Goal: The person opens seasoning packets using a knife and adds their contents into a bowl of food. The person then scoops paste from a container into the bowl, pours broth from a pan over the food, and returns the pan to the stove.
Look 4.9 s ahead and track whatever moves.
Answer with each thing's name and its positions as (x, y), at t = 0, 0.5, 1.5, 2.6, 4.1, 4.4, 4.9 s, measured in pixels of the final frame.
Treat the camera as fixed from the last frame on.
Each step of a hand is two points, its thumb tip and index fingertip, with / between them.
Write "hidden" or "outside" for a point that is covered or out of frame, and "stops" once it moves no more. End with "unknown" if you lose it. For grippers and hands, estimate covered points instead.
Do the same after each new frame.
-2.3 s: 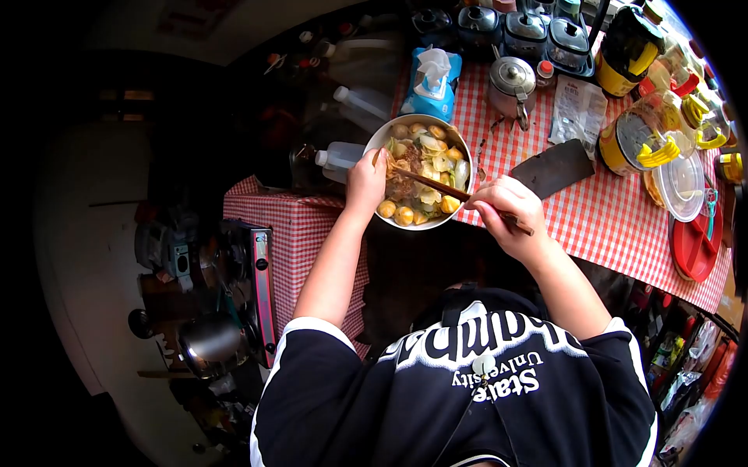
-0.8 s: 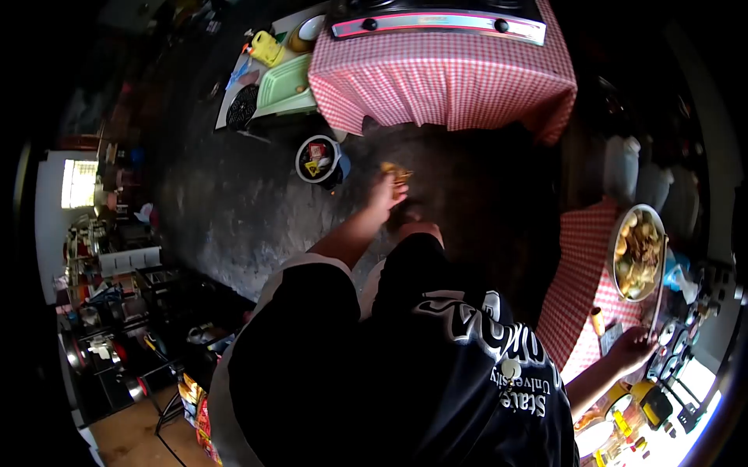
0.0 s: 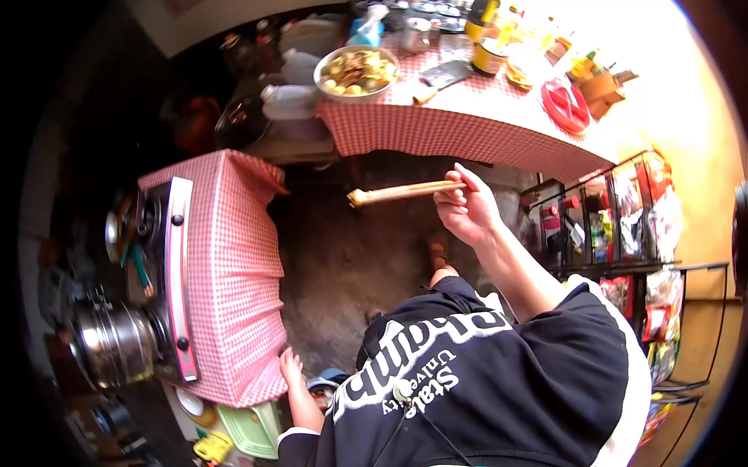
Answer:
wooden chopsticks: (407, 191) (646, 223) (455, 54) (451, 68) stops
clear plastic tub of brown paste: (522, 70) (522, 70) (531, 65) (533, 94) (534, 82) (504, 80) (493, 77)
clear round plastic lid: (526, 63) (526, 63) (530, 64) (520, 86) (536, 67) (455, 48) (435, 57)
pale yellow plastic spoon: hidden hidden hidden hidden (525, 81) (525, 81) (504, 80)
left hand: (287, 350)/(289, 348) (441, 154)/(442, 146) (456, 67)/(448, 56) (541, 90)/(537, 81) (529, 38)/(531, 33) (448, 21)/(447, 13) (441, 52)/(443, 45)
right hand: (460, 164)/(459, 179) (641, 146)/(647, 167) (544, 75)/(543, 81) (544, 84)/(532, 79) (535, 53)/(518, 62) (521, 68)/(509, 66) (511, 73)/(509, 72)

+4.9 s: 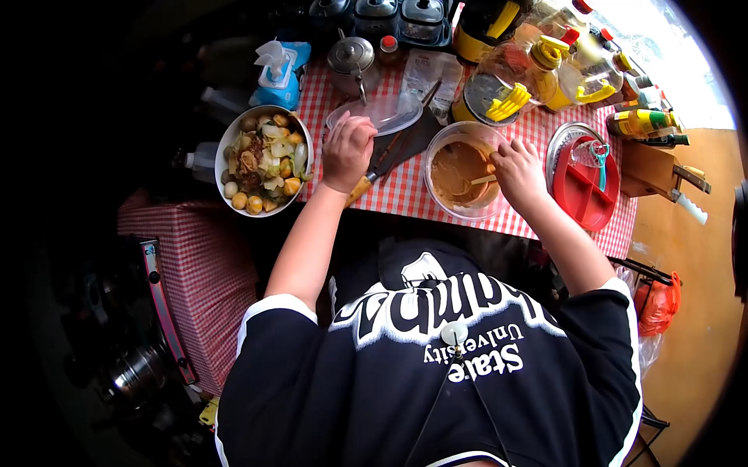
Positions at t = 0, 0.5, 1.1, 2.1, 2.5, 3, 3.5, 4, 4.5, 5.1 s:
clear plastic tub of brown paste: (465, 172) (466, 170) (469, 171) (226, 160) (208, 187) (176, 199) (145, 276) (221, 237) (374, 216) (539, 184)
clear round plastic lid: (376, 116) (380, 137) stops
pale yellow plastic spoon: (482, 180) (480, 171) (488, 168) (269, 137) (237, 191) (223, 189) (209, 390) (316, 220) (406, 221) (546, 160)
left hand: (370, 136)/(371, 132) (420, 178)/(411, 177) (441, 194)/(440, 195) (198, 215)/(207, 217) (170, 206)/(181, 209) (141, 223)/(151, 230) (127, 297)/(130, 303) (174, 245)/(180, 256) (305, 213)/(311, 223) (497, 200)/(493, 202)
right hand: (499, 168)/(497, 162) (503, 168)/(499, 162) (503, 183)/(500, 184) (255, 162)/(268, 162) (224, 189)/(230, 197) (195, 197)/(200, 203) (151, 332)/(163, 334) (274, 235)/(272, 236) (407, 244)/(413, 233) (543, 269)/(544, 261)

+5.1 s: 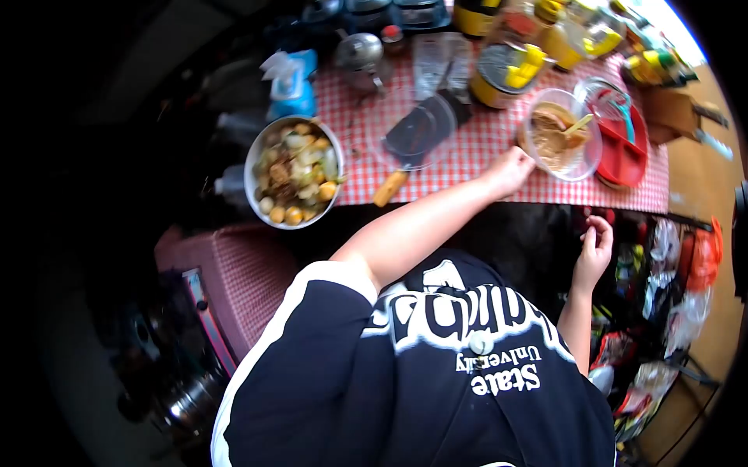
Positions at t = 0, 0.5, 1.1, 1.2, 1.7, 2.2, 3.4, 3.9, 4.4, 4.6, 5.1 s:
clear plastic tub of brown paste: (560, 135) (547, 119) (547, 119) (547, 119) (547, 119) (547, 119) (543, 134) (375, 292) (368, 391) (361, 389) (361, 389)
clear round plastic lid: (413, 132) (413, 132) (413, 132) (413, 132) (413, 132) (399, 127) (542, 129) (374, 286) (367, 391) (361, 388) (361, 388)
left hand: (523, 160)/(519, 164) (290, 254)/(292, 247) (237, 261)/(239, 253) (233, 256)/(236, 248) (230, 251)/(234, 240) (299, 245)/(304, 233) (518, 126)/(509, 121) (349, 359)/(343, 351) (362, 433)/(366, 431) (383, 419)/(384, 417) (361, 425)/(356, 423)
right hand: (584, 221)/(584, 213) (372, 195)/(372, 181) (307, 171)/(305, 162) (320, 143)/(315, 134) (298, 144)/(299, 139) (439, 130)/(442, 136) (584, 129)/(576, 117) (358, 332)/(351, 321) (341, 415)/(338, 410) (348, 395)/(340, 389) (328, 350)/(334, 348)

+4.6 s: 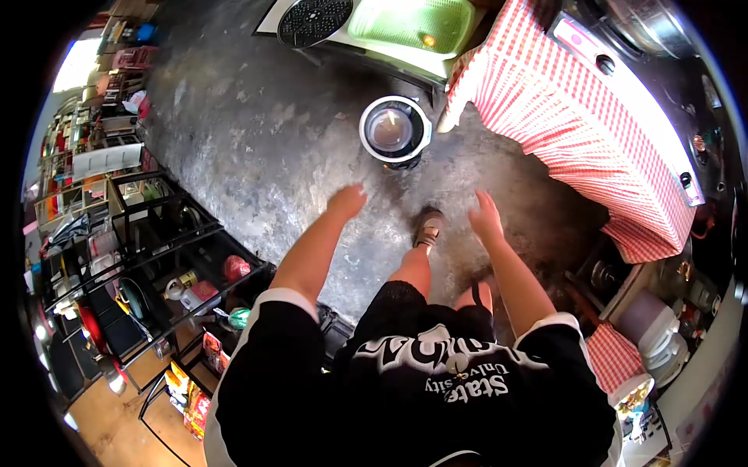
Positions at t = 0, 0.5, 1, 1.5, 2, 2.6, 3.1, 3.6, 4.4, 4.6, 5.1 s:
black pan with teal handle: hidden (707, 121) (707, 121) (707, 121) (708, 124) (722, 177) (703, 345) (637, 451) (623, 456) stops
metal skimmer and teal spatula: hidden (723, 146) (723, 146) hidden hidden hidden hidden (665, 425) (643, 442) (645, 443) (652, 438)
left hand: (367, 196)/(362, 188) (406, 194)/(406, 175) (669, 135)/(663, 128) unknown
right hand: (472, 211)/(482, 193) (573, 317)/(566, 316) (715, 238)/(713, 230) unknown

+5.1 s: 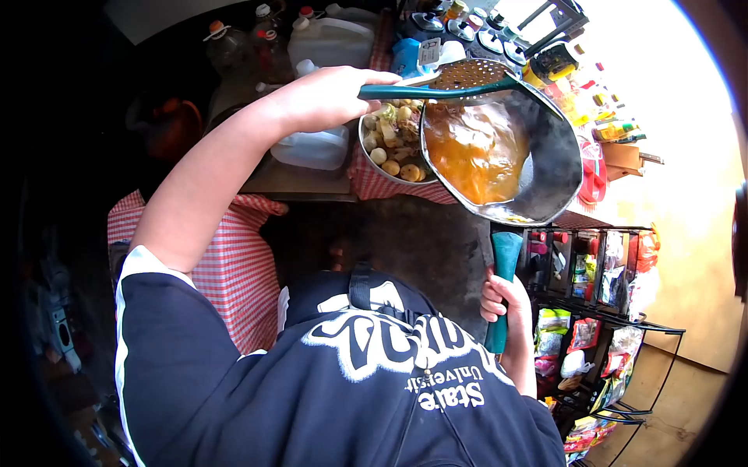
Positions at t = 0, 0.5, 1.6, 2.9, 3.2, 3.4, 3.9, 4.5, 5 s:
black pan with teal handle: (500, 144) (498, 146) (500, 154) (510, 159) (511, 158) (512, 159) (509, 160) (523, 173) (420, 184)
metal skimmer and teal spatula: (444, 86) (442, 88) (454, 90) (463, 93) (465, 92) (463, 92) (465, 92) (472, 76) (305, 143)
left hand: (379, 105)/(398, 81) (375, 107)/(396, 85) (387, 114)/(407, 89) (394, 115)/(415, 90) (397, 112)/(417, 88) (394, 111)/(416, 86) (396, 112)/(416, 85) (376, 110)/(395, 72) (254, 223)/(251, 179)
right hand: (497, 277)/(493, 274) (496, 279)/(493, 275) (501, 285)/(499, 282) (504, 285)/(503, 282) (505, 285)/(503, 282) (506, 285)/(504, 280) (509, 284)/(506, 280) (515, 287)/(510, 286) (468, 293)/(466, 287)

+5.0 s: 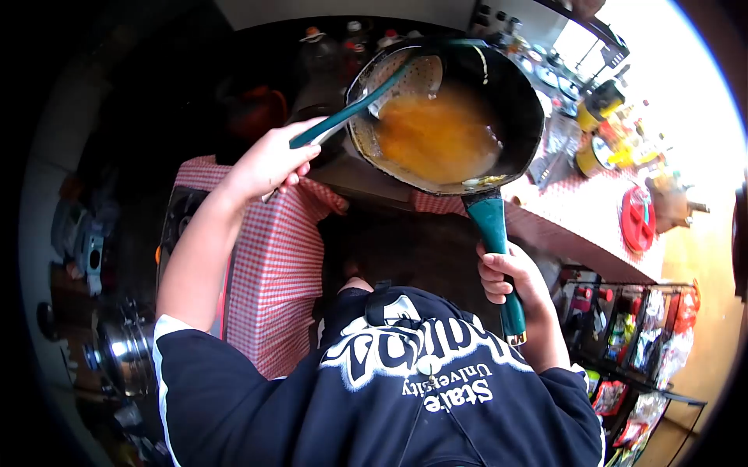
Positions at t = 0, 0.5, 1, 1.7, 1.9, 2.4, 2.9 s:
black pan with teal handle: (445, 117) (220, 148) (165, 205) (164, 216) stops
metal skimmer and teal spatula: (372, 99) (190, 157) (155, 231) (158, 243) (159, 239) (158, 238) (153, 243)
left hand: (318, 146)/(325, 121) (180, 222)/(181, 200) (162, 272)/(154, 258) (168, 276)/(157, 261) (167, 274)/(156, 259) (165, 266)/(154, 254) (186, 280)/(179, 269)
right hand: (489, 256)/(490, 256) (303, 229)/(309, 227) (227, 239)/(232, 238) (193, 264)/(197, 261) (189, 263)/(193, 264) (220, 232)/(225, 235) (259, 238)/(256, 241)

